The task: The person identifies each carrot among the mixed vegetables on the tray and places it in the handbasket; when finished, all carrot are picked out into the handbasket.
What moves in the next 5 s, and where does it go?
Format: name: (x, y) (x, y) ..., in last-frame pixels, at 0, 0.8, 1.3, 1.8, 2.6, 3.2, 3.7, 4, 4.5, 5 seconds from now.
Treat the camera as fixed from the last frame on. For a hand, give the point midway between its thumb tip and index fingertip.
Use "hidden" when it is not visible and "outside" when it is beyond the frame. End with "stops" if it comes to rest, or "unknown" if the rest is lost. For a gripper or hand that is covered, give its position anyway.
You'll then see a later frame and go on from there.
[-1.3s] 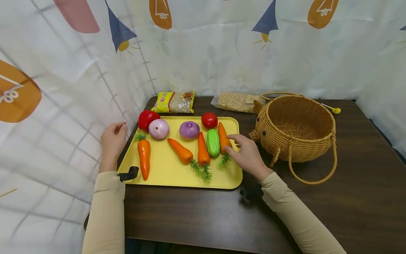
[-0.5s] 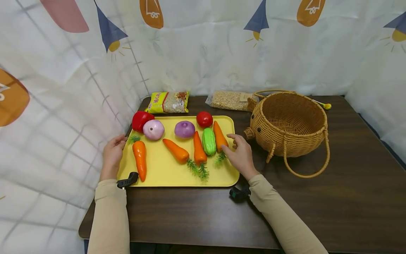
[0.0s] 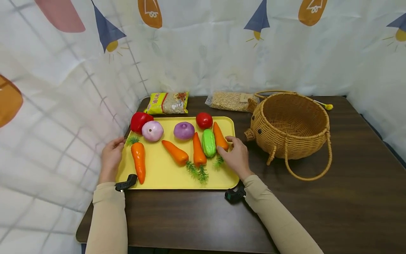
orange toy carrot with green leaves: (220, 138) (222, 137) (226, 130) (233, 103) (294, 97) (301, 110) (287, 113) (282, 117) (279, 124) hidden
right hand: (216, 143) (220, 142) (225, 133) (237, 108) (303, 97) (314, 107) (293, 106) (286, 112) (277, 120) (277, 115)

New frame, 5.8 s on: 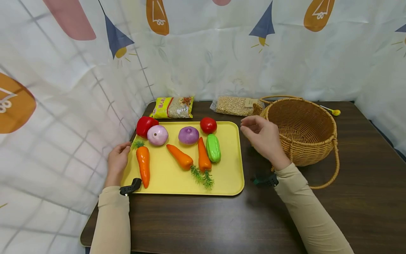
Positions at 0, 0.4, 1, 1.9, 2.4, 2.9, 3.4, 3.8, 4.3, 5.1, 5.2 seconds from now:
orange toy carrot with green leaves: (204, 157) (204, 157) (203, 155) (203, 155) (205, 153) (216, 136) (235, 118) (250, 110) (283, 102) (310, 113) (308, 116)
green toy cucumber: (213, 148) (213, 148) (213, 148) (218, 143) (225, 143) stops
right hand: (236, 125) (206, 148) (193, 159) (193, 163) (200, 157) (212, 140) (231, 124) (245, 115) (280, 105) (311, 112) (309, 113)

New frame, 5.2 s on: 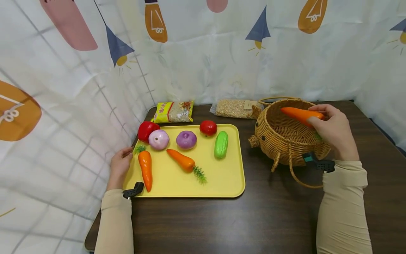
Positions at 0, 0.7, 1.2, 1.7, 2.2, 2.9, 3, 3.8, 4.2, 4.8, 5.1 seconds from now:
orange toy carrot with green leaves: (303, 115) (298, 118) (290, 122) (292, 132) stops
right hand: (307, 113) (294, 115) (281, 120) (280, 120) (283, 113) (256, 114) (250, 117) (195, 142) (181, 155) (176, 165) (178, 164)

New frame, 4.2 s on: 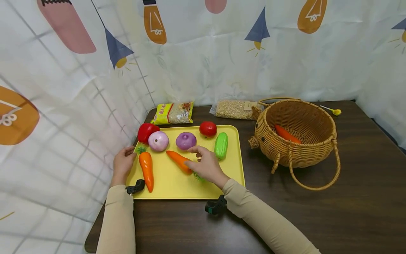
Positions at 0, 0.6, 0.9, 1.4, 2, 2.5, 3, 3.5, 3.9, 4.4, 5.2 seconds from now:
orange toy carrot with green leaves: (181, 162) (181, 161) (182, 162) (187, 154) (202, 133) (222, 120) (242, 110) (267, 103) (294, 101) (309, 106) (293, 112)
right hand: (180, 157) (175, 166) (177, 166) (184, 156) (201, 136) (223, 123) (247, 111) (272, 103) (300, 101) (316, 103) (296, 109)

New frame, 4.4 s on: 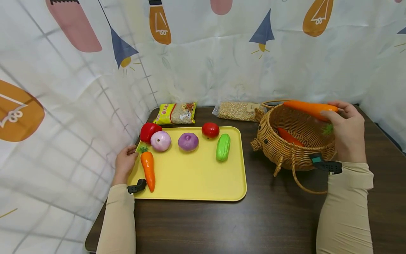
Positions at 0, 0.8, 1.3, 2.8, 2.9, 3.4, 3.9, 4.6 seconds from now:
orange toy carrot with green leaves: (313, 109) (297, 115) (287, 124) (287, 136) stops
right hand: (321, 106) (300, 111) (286, 119) (281, 114) (275, 113) (239, 125) (206, 145) (158, 167)

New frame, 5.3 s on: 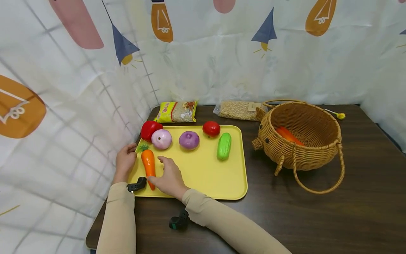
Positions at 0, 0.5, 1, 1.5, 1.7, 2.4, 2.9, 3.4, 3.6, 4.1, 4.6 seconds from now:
orange toy carrot with green leaves: (149, 167) (149, 165) (150, 164) (155, 158) (156, 157) (167, 155) (182, 147) (195, 138) (205, 134) (228, 119) (247, 111)
right hand: (145, 169) (140, 170) (144, 169) (151, 163) (152, 163) (168, 156) (182, 146) (196, 138) (205, 135) (229, 120) (251, 110)

